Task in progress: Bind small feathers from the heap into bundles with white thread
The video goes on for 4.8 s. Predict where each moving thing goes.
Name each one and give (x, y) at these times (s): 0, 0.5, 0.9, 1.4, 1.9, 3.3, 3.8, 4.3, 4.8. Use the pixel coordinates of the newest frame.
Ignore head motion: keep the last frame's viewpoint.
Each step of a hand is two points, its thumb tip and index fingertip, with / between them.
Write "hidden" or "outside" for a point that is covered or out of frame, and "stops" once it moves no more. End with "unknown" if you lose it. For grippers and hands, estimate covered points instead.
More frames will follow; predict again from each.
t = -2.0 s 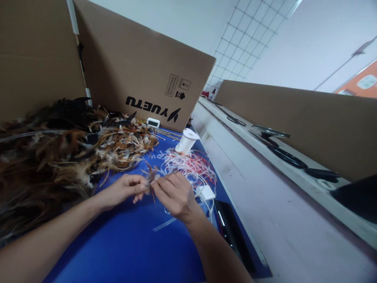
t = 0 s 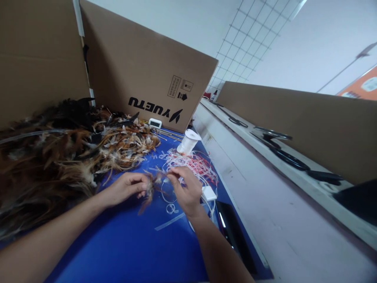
small feather bundle: (150, 187) (145, 167) (109, 144) (106, 144) (115, 150) (137, 166) (143, 167) (145, 170) (146, 170)
brown downy feather: hidden hidden hidden (133, 161) (137, 173) (151, 172) (151, 180) stops
left hand: (150, 185)/(143, 195) (143, 174)/(138, 182) (112, 143)/(110, 151) (109, 144)/(110, 151) (118, 150)/(117, 156) (139, 165)/(136, 172) (143, 169)/(145, 172) (145, 171)/(142, 177) (145, 171)/(142, 178)
right hand: (171, 175)/(169, 171) (160, 177)/(158, 175) (146, 182)/(142, 180) (134, 168)/(131, 170) (146, 180)/(147, 176) (153, 182)/(155, 179) (149, 184)/(153, 187) stops

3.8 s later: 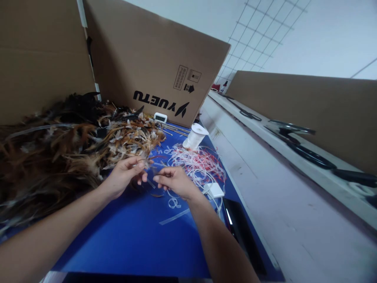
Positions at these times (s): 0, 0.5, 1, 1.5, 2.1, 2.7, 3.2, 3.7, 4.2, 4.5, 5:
small feather bundle: (147, 162) (149, 165) (150, 165) (147, 166) (149, 163) (152, 164) (154, 169) (154, 169) (141, 161) stops
brown downy feather: (156, 175) (156, 173) (156, 174) (158, 170) (158, 168) (162, 169) (164, 174) (163, 174) hidden hidden hidden
thin brown feather: (157, 196) (157, 196) (157, 196) (157, 196) (157, 196) (157, 196) (157, 196) (157, 196) (157, 196) (152, 193) (155, 177)
left hand: (147, 164)/(149, 167) (149, 166)/(146, 172) (148, 166)/(146, 172) (147, 163)/(144, 169) (150, 167)/(148, 174) (151, 172)/(147, 178) (151, 173)/(148, 182) (152, 174)/(148, 181) (143, 159)/(140, 165) (142, 160)/(140, 168) (141, 161)/(139, 168)
right hand: (153, 178)/(157, 182) (153, 180)/(158, 183) (153, 181)/(157, 184) (153, 172)/(155, 167) (155, 168)/(154, 169) (156, 170)/(155, 171) (156, 171)/(152, 173) (155, 173)/(151, 174) (150, 186)/(151, 186) (150, 192)/(150, 195) (160, 181)/(158, 179)

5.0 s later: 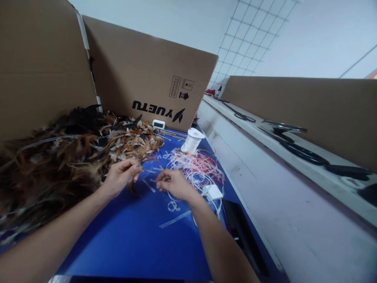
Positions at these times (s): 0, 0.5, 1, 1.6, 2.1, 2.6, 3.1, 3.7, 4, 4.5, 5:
small feather bundle: (140, 165) (146, 168) (151, 174) (152, 176) (153, 177) (149, 171) (139, 165) (133, 159) (132, 158) (135, 161) (137, 160)
left hand: (140, 167)/(138, 173) (143, 170)/(140, 179) (146, 174)/(142, 183) (146, 176)/(146, 181) (147, 176)/(147, 181) (143, 171)/(141, 179) (137, 163)/(136, 172) (133, 159)/(132, 165) (133, 158)/(132, 164) (135, 160)/(134, 166) (135, 162)/(135, 168)
right hand: (159, 185)/(157, 183) (157, 178)/(157, 180) (159, 179)/(159, 182) (158, 180)/(156, 184) (155, 179)/(153, 181) (161, 173)/(166, 180) (153, 180)/(154, 177) (142, 194)/(141, 196) (160, 190)/(160, 194) (143, 191)/(144, 189) (151, 184)/(149, 185)

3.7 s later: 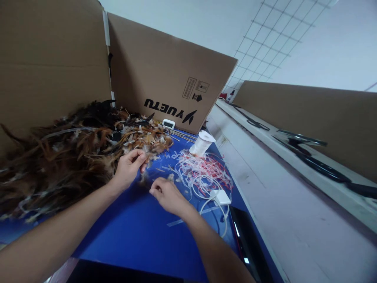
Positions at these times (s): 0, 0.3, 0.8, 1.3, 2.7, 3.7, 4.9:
small feather bundle: (147, 156) (146, 154) (148, 158) (150, 157) (159, 164) (162, 167) (163, 168)
dark curved feather: hidden (155, 186) (149, 182) (156, 180) (182, 177) (182, 185) (176, 190)
left hand: (147, 156)/(145, 161) (148, 155)/(146, 160) (149, 157)/(147, 163) (148, 159)/(147, 165) (159, 166)/(153, 173) (163, 174)/(157, 180) (161, 172)/(156, 180)
right hand: (152, 190)/(151, 193) (169, 189)/(170, 193) (153, 188)/(153, 186) (162, 182)/(159, 183) (173, 170)/(173, 168) (172, 173)/(172, 171) (170, 178)/(165, 177)

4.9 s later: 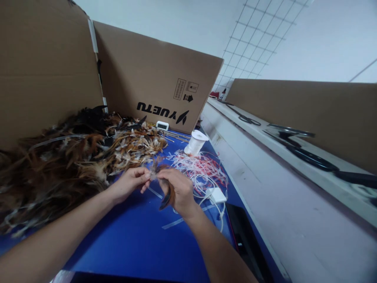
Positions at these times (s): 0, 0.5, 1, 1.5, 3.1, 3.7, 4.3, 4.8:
small feather bundle: (154, 171) (155, 172) (155, 172) (155, 175) (117, 143) (131, 152) (133, 155) (133, 155)
dark curved feather: (167, 192) (166, 192) (168, 190) (168, 181) hidden hidden hidden hidden
long brown feather: hidden hidden hidden hidden hidden (150, 169) (147, 180) (139, 176)
left hand: (153, 175)/(148, 183) (154, 176)/(149, 183) (153, 176)/(148, 184) (151, 176)/(146, 183) (120, 145)/(120, 153) (131, 151)/(129, 158) (135, 155)/(133, 161) (135, 155)/(133, 162)
right hand: (160, 180)/(155, 179) (159, 180)/(153, 180) (159, 177)/(158, 179) (173, 165)/(176, 164) unknown

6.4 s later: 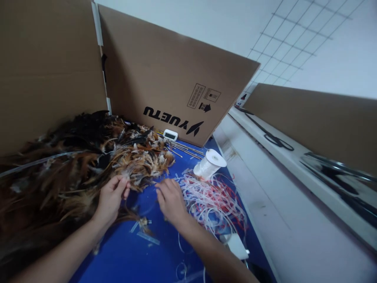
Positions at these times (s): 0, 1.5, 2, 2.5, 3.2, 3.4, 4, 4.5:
small feather bundle: (126, 176) (158, 234) (161, 248) (166, 253) (158, 242) stops
long brown feather: (133, 217) (161, 264) (172, 272) hidden hidden hidden hidden hidden
left hand: (129, 177)/(128, 185) (151, 231)/(142, 243) (149, 235)/(144, 247) (144, 237)/(154, 237) (148, 242)/(156, 237) stops
right hand: (157, 190)/(154, 188) (181, 229)/(183, 226) (179, 236)/(180, 231) (194, 230)/(194, 229) (166, 234)/(165, 242) (165, 233)/(164, 242) (163, 231)/(162, 240) (164, 230)/(164, 237)

